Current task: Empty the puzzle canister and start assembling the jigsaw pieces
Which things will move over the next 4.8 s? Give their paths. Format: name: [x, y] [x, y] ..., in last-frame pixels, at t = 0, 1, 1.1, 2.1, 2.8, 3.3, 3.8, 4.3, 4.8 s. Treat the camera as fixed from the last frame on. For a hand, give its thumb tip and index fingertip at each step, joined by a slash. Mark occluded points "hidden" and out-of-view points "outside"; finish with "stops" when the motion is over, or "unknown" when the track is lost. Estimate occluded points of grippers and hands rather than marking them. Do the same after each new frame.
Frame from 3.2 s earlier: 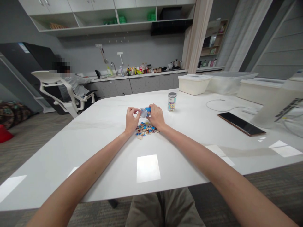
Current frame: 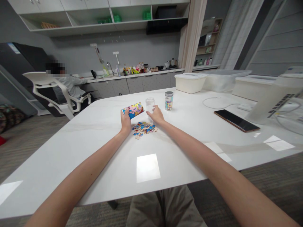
left hand: [127, 107]/[128, 110] [131, 108]/[129, 110] [132, 108]/[129, 109] [139, 112]/[137, 110] [140, 113]/[136, 112] [141, 114]/[134, 110] [143, 114]/[138, 113] stops
right hand: [147, 112]/[152, 107] [149, 107]/[151, 101] [147, 110]/[146, 106] [140, 115]/[140, 112] [139, 118]/[139, 111] [139, 118]/[140, 111] [141, 117]/[141, 110] [141, 117]/[142, 112] [141, 118]/[142, 113]

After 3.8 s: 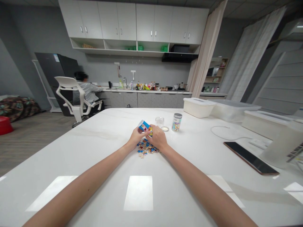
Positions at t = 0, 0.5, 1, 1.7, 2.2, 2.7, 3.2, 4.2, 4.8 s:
blue cartoon picture sheet: [145, 128] [146, 129] [146, 128] [146, 128] [147, 126] [147, 125] [147, 124] [177, 139] [175, 137]
left hand: [151, 132]/[146, 129] [152, 133]/[148, 130] [151, 133]/[147, 130] [151, 132]/[147, 129] [149, 130]/[146, 126] [147, 127]/[144, 125] [142, 128]/[144, 129] [142, 128]/[139, 133] [142, 128]/[139, 133]
right hand: [148, 133]/[148, 127] [148, 133]/[149, 128] [148, 134]/[149, 129] [147, 133]/[150, 128] [148, 129]/[153, 125] [150, 127]/[155, 125] [152, 124]/[157, 126] [180, 142]/[186, 136] [181, 134]/[179, 134]

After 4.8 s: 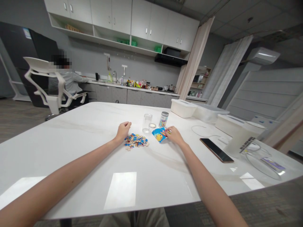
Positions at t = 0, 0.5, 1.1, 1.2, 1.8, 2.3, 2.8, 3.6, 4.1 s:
left hand: [130, 124]/[127, 129] [131, 124]/[127, 129] [131, 124]/[127, 129] [131, 124]/[127, 129] [131, 124]/[128, 129] [137, 129]/[134, 130] [126, 139]/[129, 134] [136, 141]/[135, 139] [136, 138]/[135, 135]
right hand: [166, 132]/[165, 132] [159, 138]/[159, 134] [159, 138]/[159, 134] [159, 136]/[159, 132] [159, 139]/[158, 135] [148, 142]/[144, 136] [144, 146]/[140, 139] [145, 144]/[139, 143] [148, 139]/[143, 139]

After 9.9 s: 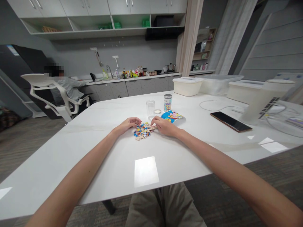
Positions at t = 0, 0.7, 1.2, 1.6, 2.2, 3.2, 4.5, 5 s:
pile of jigsaw pieces: [143, 131] [144, 130] [143, 131] [144, 131] [142, 131] [144, 131] [150, 132] [153, 135]
left hand: [138, 128]/[140, 123] [140, 126]/[141, 124] [140, 126]/[141, 124] [140, 126]/[141, 124] [140, 127]/[141, 124] [140, 127]/[142, 124] [147, 129]/[148, 123] [156, 136]/[160, 128]
right hand: [158, 126]/[151, 127] [155, 128]/[151, 129] [154, 129]/[151, 130] [153, 127]/[152, 129] [150, 133]/[147, 133] [153, 129]/[152, 130] [164, 120]/[171, 115] [166, 120]/[169, 121]

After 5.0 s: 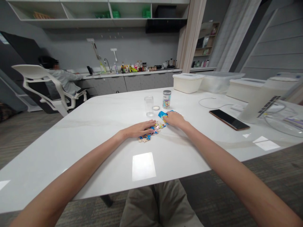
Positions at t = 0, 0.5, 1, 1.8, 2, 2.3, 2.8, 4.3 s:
blue cartoon picture sheet: [168, 116] [157, 107] [147, 113] [148, 114] [148, 113] [147, 114] [134, 115] [123, 125]
left hand: [154, 132]/[158, 125] [150, 116]/[153, 111] [147, 116]/[152, 113] [147, 114]/[147, 113] [146, 112]/[147, 114] [144, 114]/[142, 113] [131, 115]/[130, 114] [137, 126]/[136, 124]
right hand: [164, 117]/[167, 118] [157, 110]/[157, 104] [156, 108]/[155, 100] [155, 111]/[155, 111] [156, 111]/[156, 111] [155, 111]/[153, 113] [156, 115]/[157, 116] [146, 132]/[141, 126]

